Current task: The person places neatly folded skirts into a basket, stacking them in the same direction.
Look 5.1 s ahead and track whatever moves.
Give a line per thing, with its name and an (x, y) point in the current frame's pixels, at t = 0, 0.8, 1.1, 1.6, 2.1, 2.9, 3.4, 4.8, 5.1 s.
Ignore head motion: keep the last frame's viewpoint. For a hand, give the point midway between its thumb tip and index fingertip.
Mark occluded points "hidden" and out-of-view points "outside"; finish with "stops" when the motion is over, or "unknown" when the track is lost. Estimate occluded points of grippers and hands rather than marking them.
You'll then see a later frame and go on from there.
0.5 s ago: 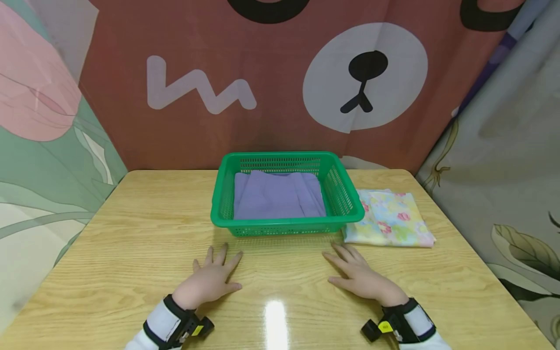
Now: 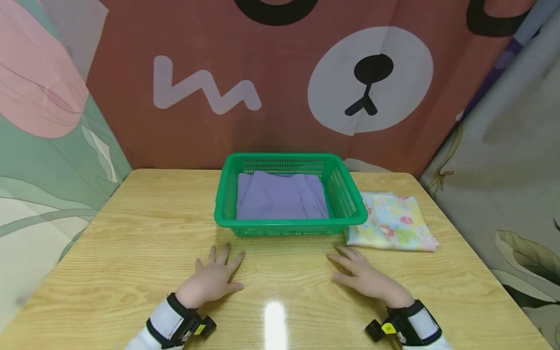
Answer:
folded pastel floral skirt: (393, 223) (393, 223) (391, 221) (390, 222) (390, 227) (396, 248) (394, 258) (357, 286) (338, 288)
right hand: (332, 265) (376, 211) (377, 211) (374, 218) (377, 226) (380, 245) (379, 259) (335, 293) (318, 295)

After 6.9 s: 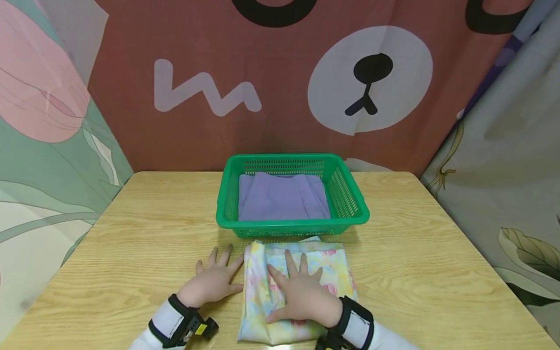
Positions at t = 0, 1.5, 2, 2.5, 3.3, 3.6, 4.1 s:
left hand: (248, 269) (248, 269) (256, 270) (260, 264) (274, 267) stops
right hand: (268, 292) (345, 256) (340, 262) (331, 266) (323, 266) stops

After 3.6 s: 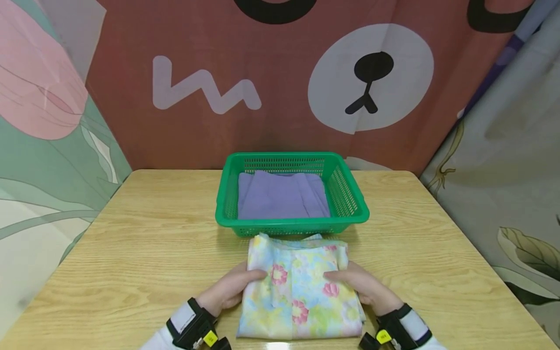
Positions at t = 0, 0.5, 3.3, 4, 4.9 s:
folded pastel floral skirt: (301, 286) (301, 285) (298, 191) (293, 189) (287, 194)
left hand: (273, 267) (270, 267) (263, 187) (256, 182) (253, 185)
right hand: (321, 269) (325, 267) (335, 184) (318, 185) (312, 205)

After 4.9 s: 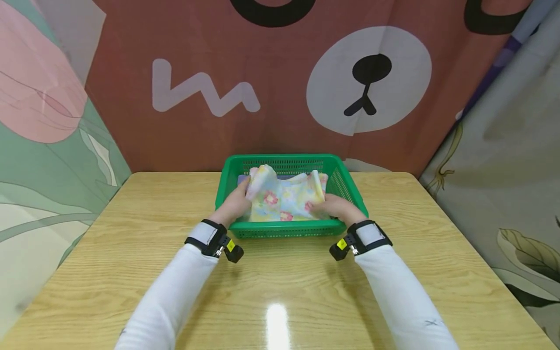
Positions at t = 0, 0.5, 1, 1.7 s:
left hand: (252, 188) (256, 190) (266, 197) (270, 210)
right hand: (311, 207) (322, 194) (317, 198) (311, 205)

